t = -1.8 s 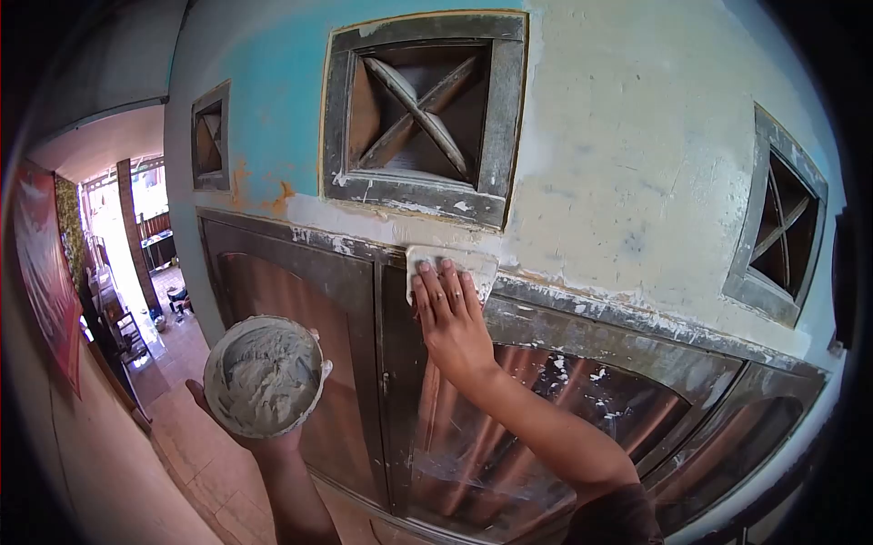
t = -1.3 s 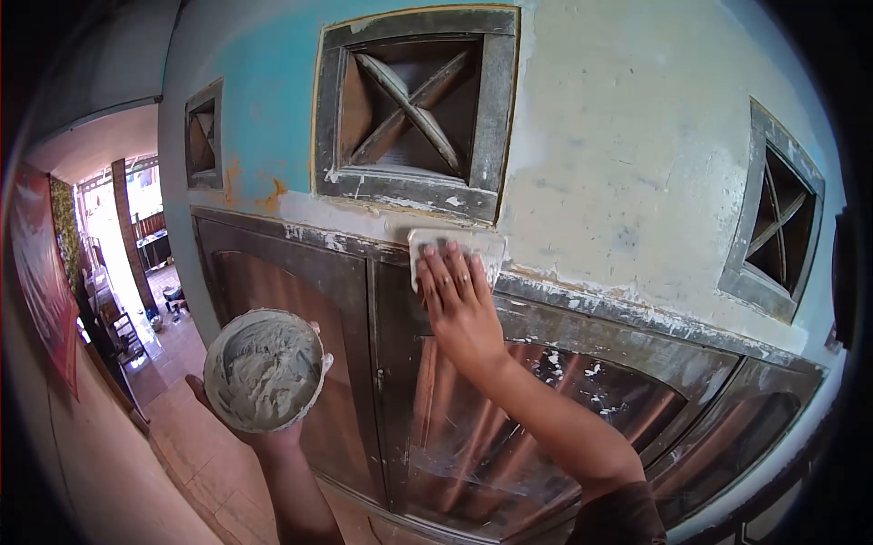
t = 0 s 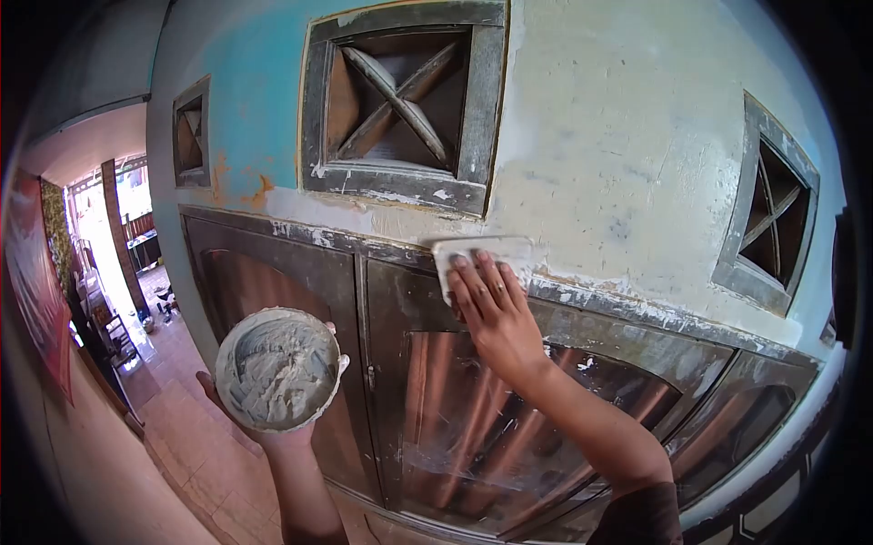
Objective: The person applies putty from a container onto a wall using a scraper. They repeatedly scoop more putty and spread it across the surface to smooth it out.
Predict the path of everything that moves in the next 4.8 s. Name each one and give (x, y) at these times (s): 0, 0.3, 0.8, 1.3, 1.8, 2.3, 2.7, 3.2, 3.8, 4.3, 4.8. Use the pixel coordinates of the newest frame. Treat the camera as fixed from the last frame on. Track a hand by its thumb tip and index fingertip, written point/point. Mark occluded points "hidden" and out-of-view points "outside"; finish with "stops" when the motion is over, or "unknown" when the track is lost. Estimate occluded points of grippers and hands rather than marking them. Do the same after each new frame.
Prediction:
round putty container: (278, 369) (292, 364) (302, 365) (312, 366) (361, 351) (375, 345) (375, 348) (395, 348) (446, 356) (481, 366) (470, 355)
flat putty-covered red scraper: (483, 267) (487, 257) (496, 267) (511, 286) (592, 226) (648, 183) (571, 296) (627, 289) (668, 297) (689, 227) (718, 180)
left hand: (203, 377)/(266, 319) (219, 370)/(276, 315) (224, 369)/(278, 314) (235, 366)/(288, 316) (279, 345)/(344, 301) (294, 336)/(374, 294) (293, 336)/(373, 294) (313, 337)/(392, 297) (368, 345)/(440, 307) (407, 358)/(474, 316) (389, 350)/(464, 299)
right hand: (468, 307)/(456, 265) (477, 299)/(465, 258) (480, 306)/(474, 263) (502, 329)/(495, 292) (576, 258)/(571, 209) (646, 226)/(633, 170) (557, 335)/(549, 293) (623, 327)/(607, 278) (658, 329)/(656, 289) (674, 257)/(674, 211) (714, 217)/(712, 166)

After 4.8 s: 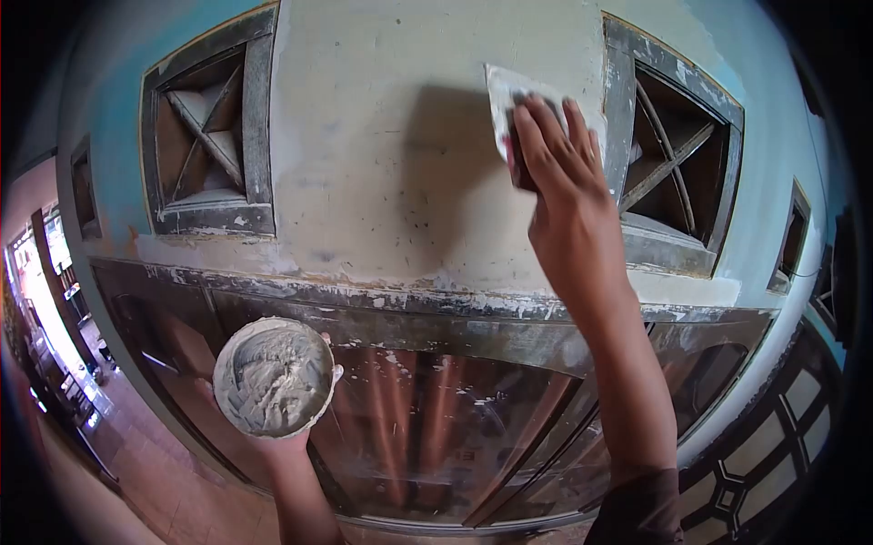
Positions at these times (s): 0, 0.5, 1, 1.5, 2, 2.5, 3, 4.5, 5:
round putty container: (274, 377) (244, 369) (252, 370) (357, 425) (426, 459) (457, 459) (469, 455) (460, 456) (461, 456)
flat putty-covered red scraper: (543, 127) (442, 344) (451, 273) (480, 405) (511, 433) (487, 466) stops
left hand: (201, 382)/(259, 325) (175, 376)/(224, 318) (187, 371)/(240, 320) (284, 406)/(340, 382) (355, 434)/(418, 420) (390, 434)/(461, 422) (405, 430)/(474, 420) (397, 433)/(464, 419) (401, 435)/(465, 420)
right hand: (547, 179)/(525, 110) (449, 387)/(424, 343) (449, 323)/(418, 275) (488, 425)/(485, 407) (522, 448)/(518, 438) (499, 500)/(479, 484) (500, 494)/(482, 475) stops

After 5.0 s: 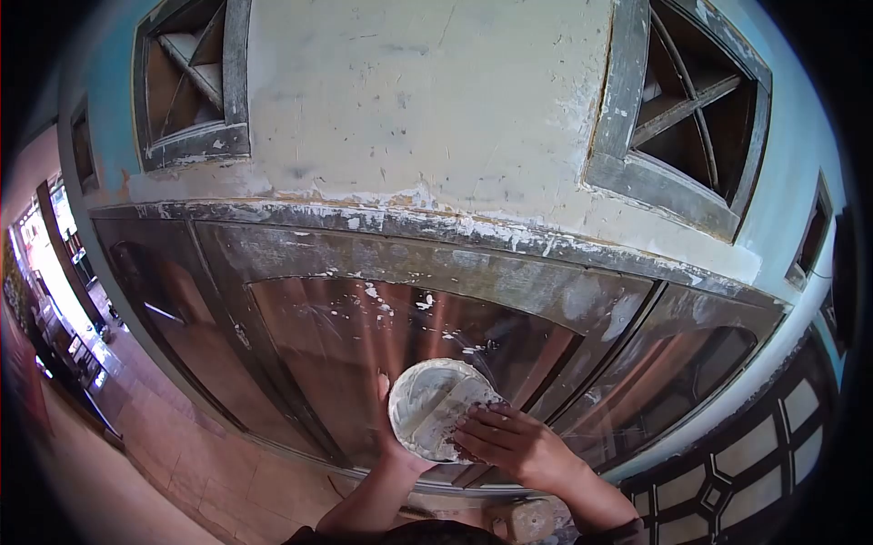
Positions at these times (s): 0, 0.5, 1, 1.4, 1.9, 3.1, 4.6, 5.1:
round putty container: (441, 411) (447, 413) (421, 404) (395, 398) (340, 379) (177, 369) (142, 408) (146, 406)
flat putty-covered red scraper: (467, 424) (522, 383) (479, 417) (425, 425) (373, 401) (299, 317) (161, 222) (159, 224)
left hand: (377, 381)/(448, 370) (382, 379)/(446, 367) (353, 372)/(420, 356) (330, 367)/(395, 352) (282, 352)/(340, 334) (130, 372)/(160, 333) (108, 428)/(113, 378) (110, 422)/(123, 373)
right hand: (484, 459)/(459, 434) (536, 400)/(528, 388) (508, 443)/(489, 419) (457, 462)/(425, 436) (403, 434)/(379, 413) (311, 344)/(309, 317) (154, 254)/(141, 228) (152, 259)/(141, 231)

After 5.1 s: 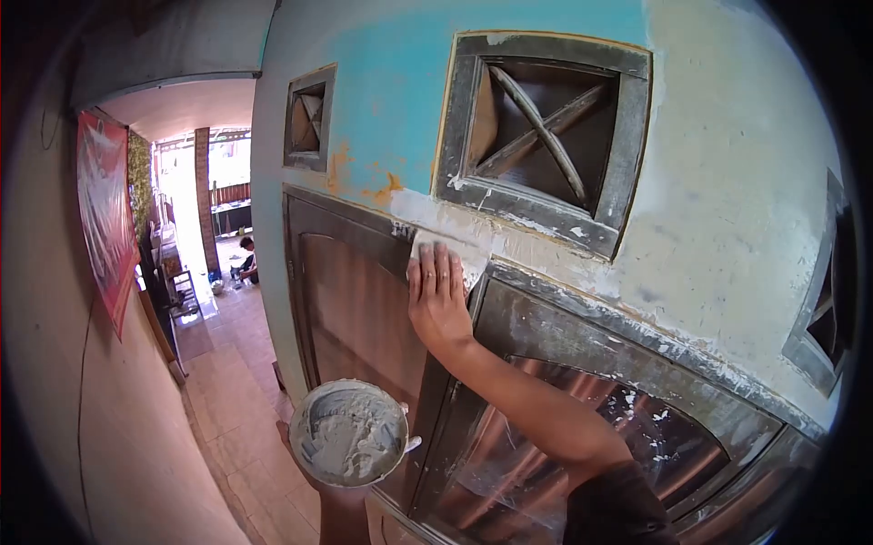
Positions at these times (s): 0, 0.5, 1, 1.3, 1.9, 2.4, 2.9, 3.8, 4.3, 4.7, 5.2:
round putty container: (349, 433) (346, 445) (357, 446) (359, 442) (344, 436) (359, 426) (356, 427) (369, 427) (366, 434) (384, 429) (410, 425)
flat putty-covered red scraper: (449, 260) (464, 252) (469, 240) (468, 263) (470, 244) (472, 227) (479, 240) (500, 248) (505, 259) (529, 265) (548, 289)
left hand: (278, 427)/(330, 388) (280, 440)/(327, 408) (283, 437)/(330, 402) (292, 438)/(340, 397) (278, 435)/(333, 394) (289, 423)/(356, 381) (291, 424)/(350, 380) (301, 419)/(361, 380) (299, 430)/(368, 384) (313, 417)/(381, 378) (343, 416)/(418, 378)
right hand: (423, 290)/(422, 257) (433, 282)/(433, 248) (435, 268)/(436, 233) (439, 285)/(441, 253) unknown

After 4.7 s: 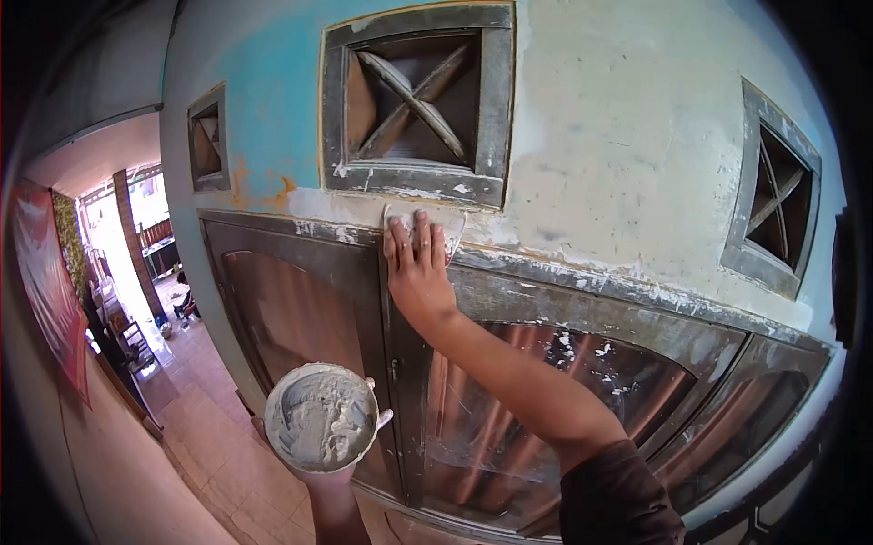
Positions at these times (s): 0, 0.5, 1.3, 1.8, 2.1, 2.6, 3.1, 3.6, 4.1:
round putty container: (322, 418) (343, 409) (493, 435) (538, 415) (559, 417) (595, 428) (605, 435) (591, 435) (584, 432)
flat putty-covered red scraper: (423, 233) (447, 251) (554, 427) (566, 422) (592, 426) (618, 424) (620, 432) (623, 439) (626, 440)
left hand: (257, 422)/(307, 371) (279, 413)/(339, 363) (420, 415)/(479, 397) (469, 392)/(539, 374) (494, 395)/(560, 376) (539, 404)/(601, 391) (550, 413)/(608, 398) (540, 410)/(598, 397) (535, 408)/(591, 395)
right hand: (399, 266)/(393, 228) (427, 288)/(419, 250) (575, 436)/(567, 417) (584, 451)/(567, 432) (605, 456)/(590, 435) (632, 454)/(617, 433) (636, 459)/(621, 442) (638, 465)/(623, 450) (647, 464)/(631, 452)

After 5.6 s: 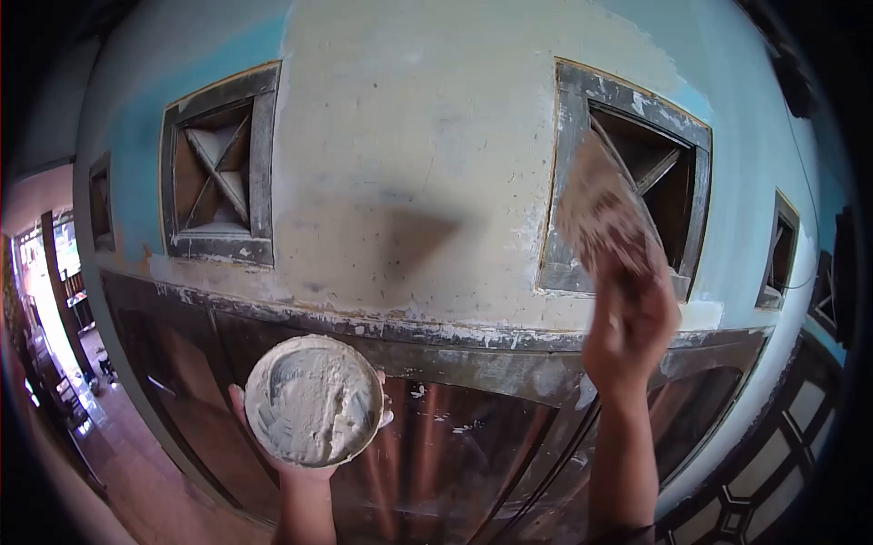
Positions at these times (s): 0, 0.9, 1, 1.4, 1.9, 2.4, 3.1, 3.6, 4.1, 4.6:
round putty container: (314, 402) (244, 348) (246, 349) (234, 346) (245, 356) (245, 362) (249, 372) (273, 400) (301, 430) (313, 446)
flat putty-covered red scraper: (600, 207) (401, 68) (400, 82) (401, 46) (406, 36) (421, 56) (408, 44) (370, 230) (374, 440) (390, 443)
left hand: (232, 388)/(315, 341) (181, 336)/(231, 297) (183, 336)/(238, 298) (178, 331)/(233, 293) (187, 343)/(235, 308) (185, 352)/(241, 313) (191, 360)/(241, 325) (217, 381)/(263, 354) (241, 409)/(289, 387) (246, 444)/(292, 412)
right hand: (609, 259)/(616, 220) (413, 97)/(384, 64) (415, 114)/(382, 81) (410, 69)/(383, 45) (434, 59)/(397, 30) (455, 84)/(411, 50) (435, 72)/(402, 42) (416, 259)/(352, 209) (406, 469)/(367, 439) (400, 432)/(403, 420)

